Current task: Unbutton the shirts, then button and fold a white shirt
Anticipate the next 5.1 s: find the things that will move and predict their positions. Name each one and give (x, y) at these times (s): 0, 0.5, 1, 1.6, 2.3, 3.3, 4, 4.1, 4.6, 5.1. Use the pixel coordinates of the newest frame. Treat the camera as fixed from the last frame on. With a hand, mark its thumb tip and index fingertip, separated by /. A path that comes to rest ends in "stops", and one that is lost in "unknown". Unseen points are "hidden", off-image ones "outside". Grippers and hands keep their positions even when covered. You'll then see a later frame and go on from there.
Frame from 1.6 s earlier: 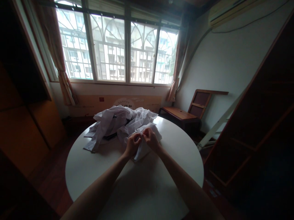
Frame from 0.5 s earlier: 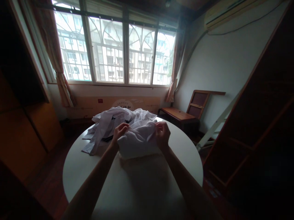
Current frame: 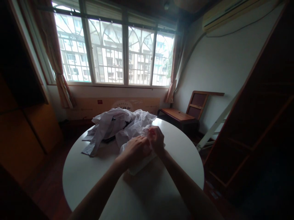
white button-up shirt: (139, 152) (137, 152) (141, 141) (147, 149) (145, 153) (146, 152) (148, 152) (148, 152) (148, 153) (145, 153)
left hand: (149, 151)/(149, 147) (150, 152)/(152, 154) (136, 131)/(136, 134) (139, 142)/(138, 142) (141, 143)/(140, 141) (143, 143)/(142, 145) (143, 147)/(147, 145) (142, 144)/(145, 143) (137, 140)/(140, 141) (149, 144)/(148, 144)
right hand: (150, 131)/(149, 133) (146, 133)/(145, 135) (163, 125)/(162, 127) (156, 139)/(156, 138) (144, 142)/(143, 143) (143, 142)/(143, 143) (148, 135)/(149, 135) (148, 138)/(149, 136) (155, 135)/(155, 137) (146, 134)/(148, 138)

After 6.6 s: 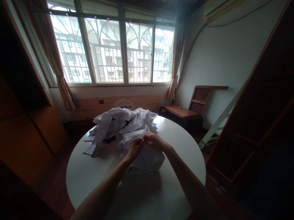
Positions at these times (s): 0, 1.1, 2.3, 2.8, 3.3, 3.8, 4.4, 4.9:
white button-up shirt: (143, 154) (144, 155) (138, 153) (132, 153) (139, 148) (141, 154) (141, 155) (141, 156)
left hand: (143, 142)/(145, 144) (145, 142)/(146, 144) (132, 136)/(135, 139) unknown
right hand: (146, 140)/(145, 142) (144, 140)/(145, 140) (147, 137)/(143, 137) (143, 136)/(137, 141) (157, 129)/(161, 125) (148, 137)/(147, 132) (143, 138)/(144, 140) (143, 141)/(144, 143)

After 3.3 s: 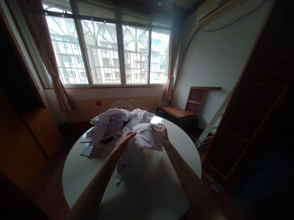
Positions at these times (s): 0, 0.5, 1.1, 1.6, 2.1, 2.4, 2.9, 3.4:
white button-up shirt: (137, 147) (139, 152) (138, 153) (139, 155) (140, 153) stops
right hand: (154, 128)/(157, 124) (145, 135)/(145, 131) (140, 137)/(141, 139) (141, 140)/(141, 142) (139, 139)/(140, 140) (138, 139)/(139, 140) (138, 139)/(140, 140) (148, 130)/(149, 132)

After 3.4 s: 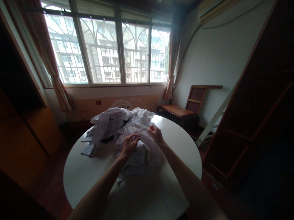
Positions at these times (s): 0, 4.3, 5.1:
white button-up shirt: (140, 150) (138, 125) (141, 154)
left hand: (140, 138)/(140, 137) (102, 129)/(100, 129) (128, 149)/(129, 148)
right hand: (148, 129)/(149, 130) (172, 125)/(172, 125) unknown

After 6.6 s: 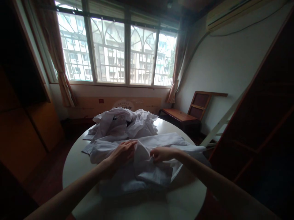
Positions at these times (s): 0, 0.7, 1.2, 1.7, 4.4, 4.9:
white button-up shirt: (142, 161) (141, 157) (140, 153) (144, 164) hidden hidden
left hand: (132, 152)/(137, 146) (131, 157)/(132, 155) (152, 192)/(149, 195) (126, 164)/(129, 160) unknown
right hand: (156, 160)/(151, 158) (158, 146)/(156, 145) (156, 127)/(156, 121) (169, 158)/(164, 150) unknown

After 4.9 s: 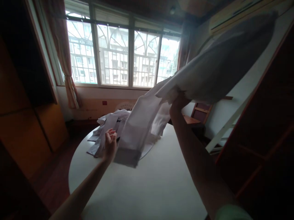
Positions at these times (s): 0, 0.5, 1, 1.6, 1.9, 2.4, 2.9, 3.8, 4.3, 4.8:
left hand: (115, 134)/(113, 130) (132, 146)/(133, 139) (136, 150)/(138, 141) (155, 179)/(154, 161) (155, 180)/(155, 162) unknown

